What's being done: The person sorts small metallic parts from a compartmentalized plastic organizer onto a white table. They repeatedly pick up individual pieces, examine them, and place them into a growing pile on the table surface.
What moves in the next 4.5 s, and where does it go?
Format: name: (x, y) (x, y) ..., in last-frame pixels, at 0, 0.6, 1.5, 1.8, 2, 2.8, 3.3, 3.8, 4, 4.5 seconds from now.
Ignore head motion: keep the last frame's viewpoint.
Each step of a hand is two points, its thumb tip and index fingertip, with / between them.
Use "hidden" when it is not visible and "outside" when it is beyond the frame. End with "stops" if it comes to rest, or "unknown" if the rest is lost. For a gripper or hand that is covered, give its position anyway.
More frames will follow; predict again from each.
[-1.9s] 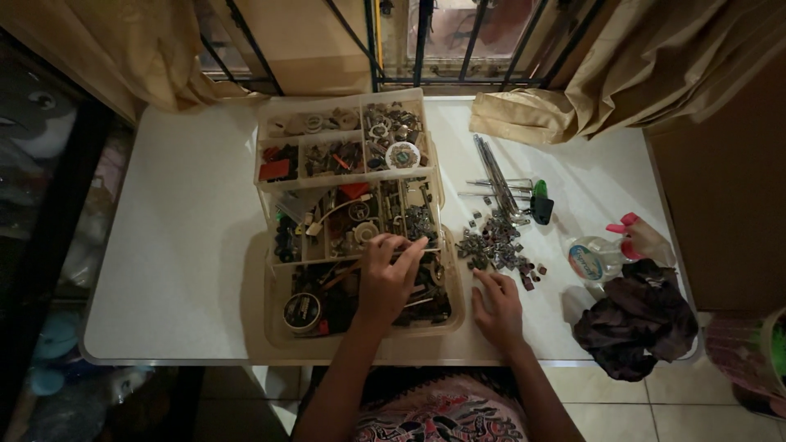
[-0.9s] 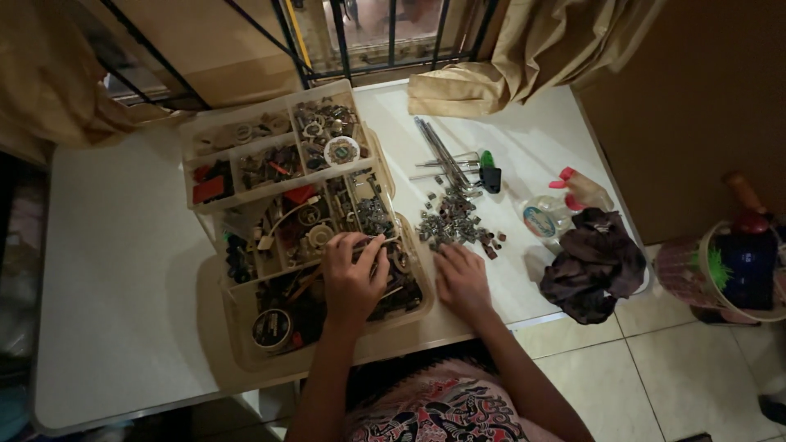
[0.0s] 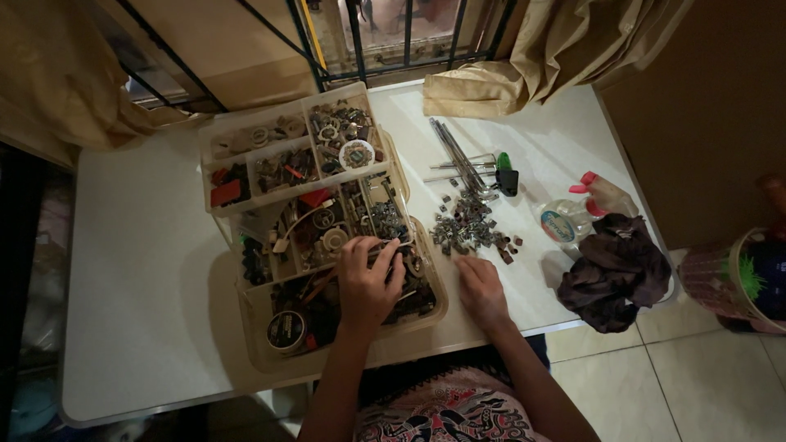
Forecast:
small metal part: hidden hidden (465, 263) (450, 271) (438, 272) hidden hidden hidden hidden hidden
left hand: (398, 256)/(394, 242) (397, 257)/(396, 240) (457, 271)/(461, 252) (438, 273)/(442, 262) (423, 276)/(429, 261) (363, 243)/(361, 234) (363, 239)/(359, 235) (361, 244)/(357, 237) (360, 252)/(363, 241) (361, 254)/(368, 245)
right hand: (465, 276)/(459, 260) (462, 275)/(457, 258) (474, 267)/(492, 238) (460, 272)/(475, 254) (449, 273)/(456, 262) (452, 268)/(456, 260) (448, 272)/(450, 268) stops

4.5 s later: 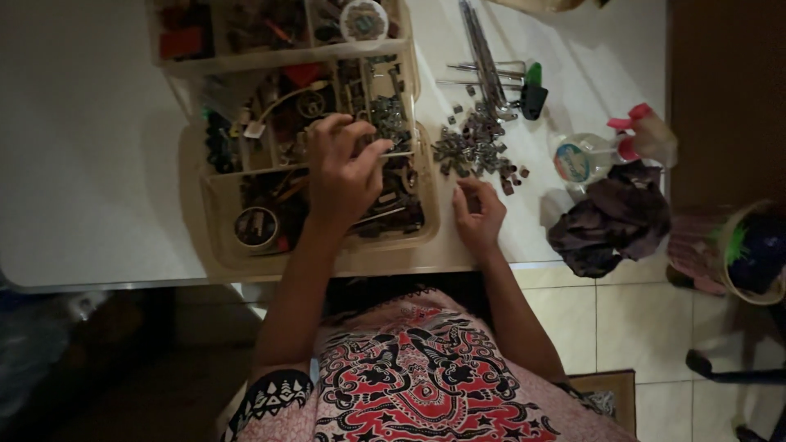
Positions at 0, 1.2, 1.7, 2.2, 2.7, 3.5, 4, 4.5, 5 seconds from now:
L-shaped chrome socket wrench: (478, 58) (478, 58) (480, 51) (484, 56) (480, 65) (486, 66) (488, 71) (483, 72) (447, 49)
left hand: (372, 154)/(383, 145) (388, 160)/(397, 139) (387, 154)/(398, 137) (386, 160)/(395, 138) (384, 158)/(393, 138) (386, 160)/(393, 143) (386, 159)/(391, 142) (385, 163)/(392, 147) (383, 169)/(388, 149)
right hand: (458, 190)/(463, 183) (450, 125)/(463, 105) (474, 133)/(488, 110) (514, 122)/(514, 97) (503, 124)/(510, 113) (498, 128)/(514, 114) (505, 136)/(514, 123) (499, 135)/(503, 131) (427, 122)/(427, 109)

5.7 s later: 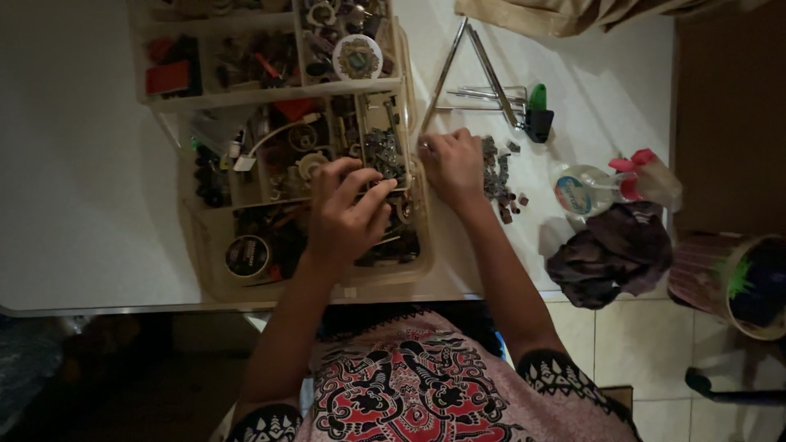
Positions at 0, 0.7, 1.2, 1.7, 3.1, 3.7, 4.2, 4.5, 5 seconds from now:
left hand: (382, 199)/(388, 182) (387, 197)/(394, 183) (385, 199)/(392, 184) (385, 197)/(392, 183) (434, 235)/(435, 222) (375, 172)/(377, 165) (378, 176)/(380, 160) (367, 171)/(373, 162) (363, 174)/(369, 158)
right hand: (419, 148)/(423, 141) (496, 165)/(513, 143) (509, 174)/(522, 145) (502, 178)/(515, 145) (457, 221)/(472, 190) (462, 214)/(461, 202) (454, 217)/(453, 207) stops

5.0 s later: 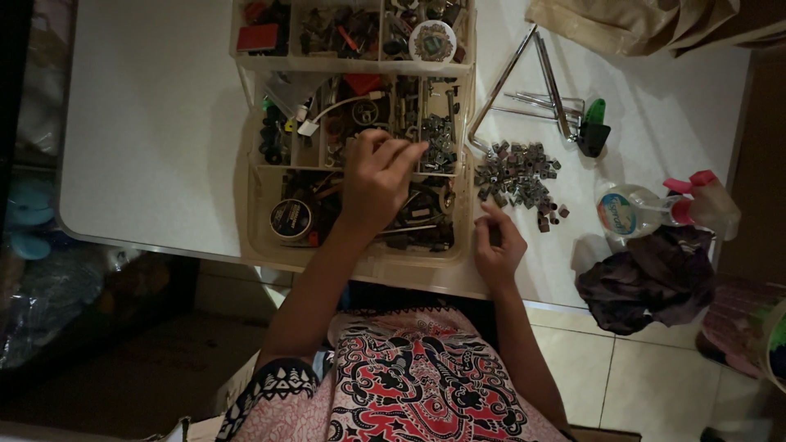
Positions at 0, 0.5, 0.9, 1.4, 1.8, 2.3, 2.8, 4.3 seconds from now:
left hand: (411, 157)/(420, 142) (402, 162)/(427, 150) (398, 165)/(427, 151) (458, 189)/(473, 175) (469, 192)/(477, 170) (467, 191)/(480, 171) (471, 193)/(483, 175) (435, 166)/(435, 151)
right hand: (482, 220)/(485, 205) (479, 219)/(481, 204) (479, 216)/(481, 202) (479, 215)/(479, 205) (493, 213)/(496, 200) (527, 199)/(541, 188) (535, 202)/(542, 192) (481, 216)/(487, 201)

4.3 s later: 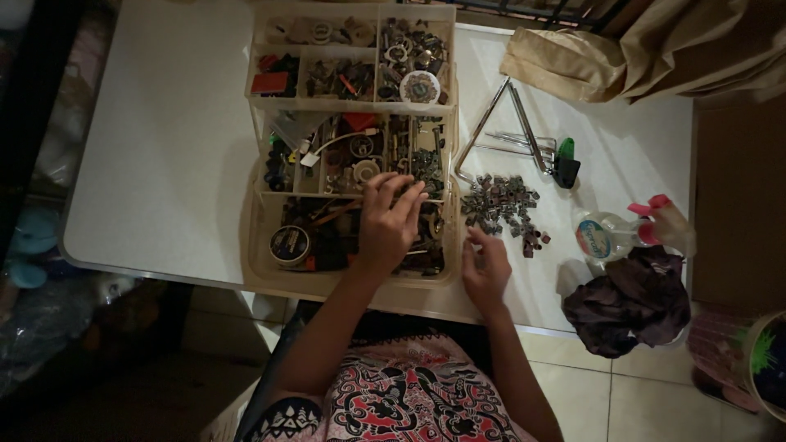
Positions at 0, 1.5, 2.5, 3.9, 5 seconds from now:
left hand: (422, 196)/(420, 182) (405, 207)/(429, 181) (441, 212)/(454, 200) (446, 216)/(458, 204) (414, 187)/(408, 176)
right hand: (467, 244)/(472, 230) (468, 241)/(471, 229) (485, 238)/(489, 226) (504, 231)/(505, 223) (473, 234)/(476, 226)

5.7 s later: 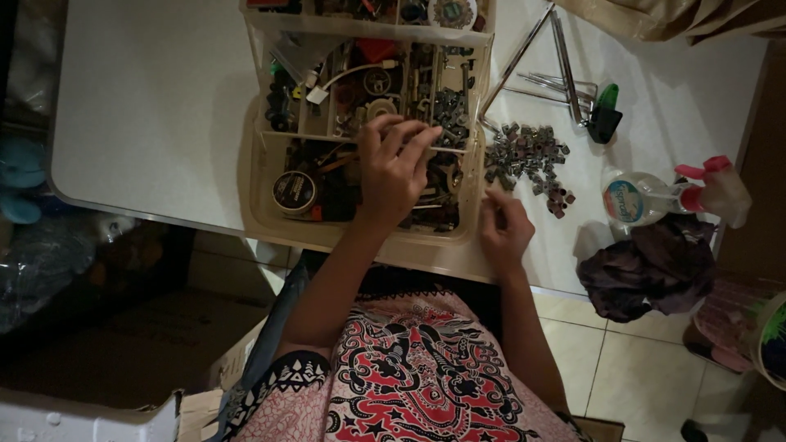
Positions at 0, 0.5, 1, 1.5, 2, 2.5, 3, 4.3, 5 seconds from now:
small metal part: hidden hidden hidden hidden hidden (513, 185) (489, 199) hidden hidden
left hand: (425, 147)/(434, 129) (404, 157)/(436, 126) (401, 155)/(438, 128) (419, 155)/(458, 141) (412, 164)/(462, 152) (415, 166)/(461, 157) (474, 205)/(487, 184) (417, 125)/(426, 107) (426, 132)/(443, 120)
right hand: (487, 201)/(491, 191) (491, 205)/(493, 196) (490, 205)/(492, 196) (501, 209)/(495, 205) (504, 192)/(514, 178) (509, 196)/(513, 187) (498, 206)/(497, 202) (532, 310)/(575, 322) (484, 285)/(504, 278)

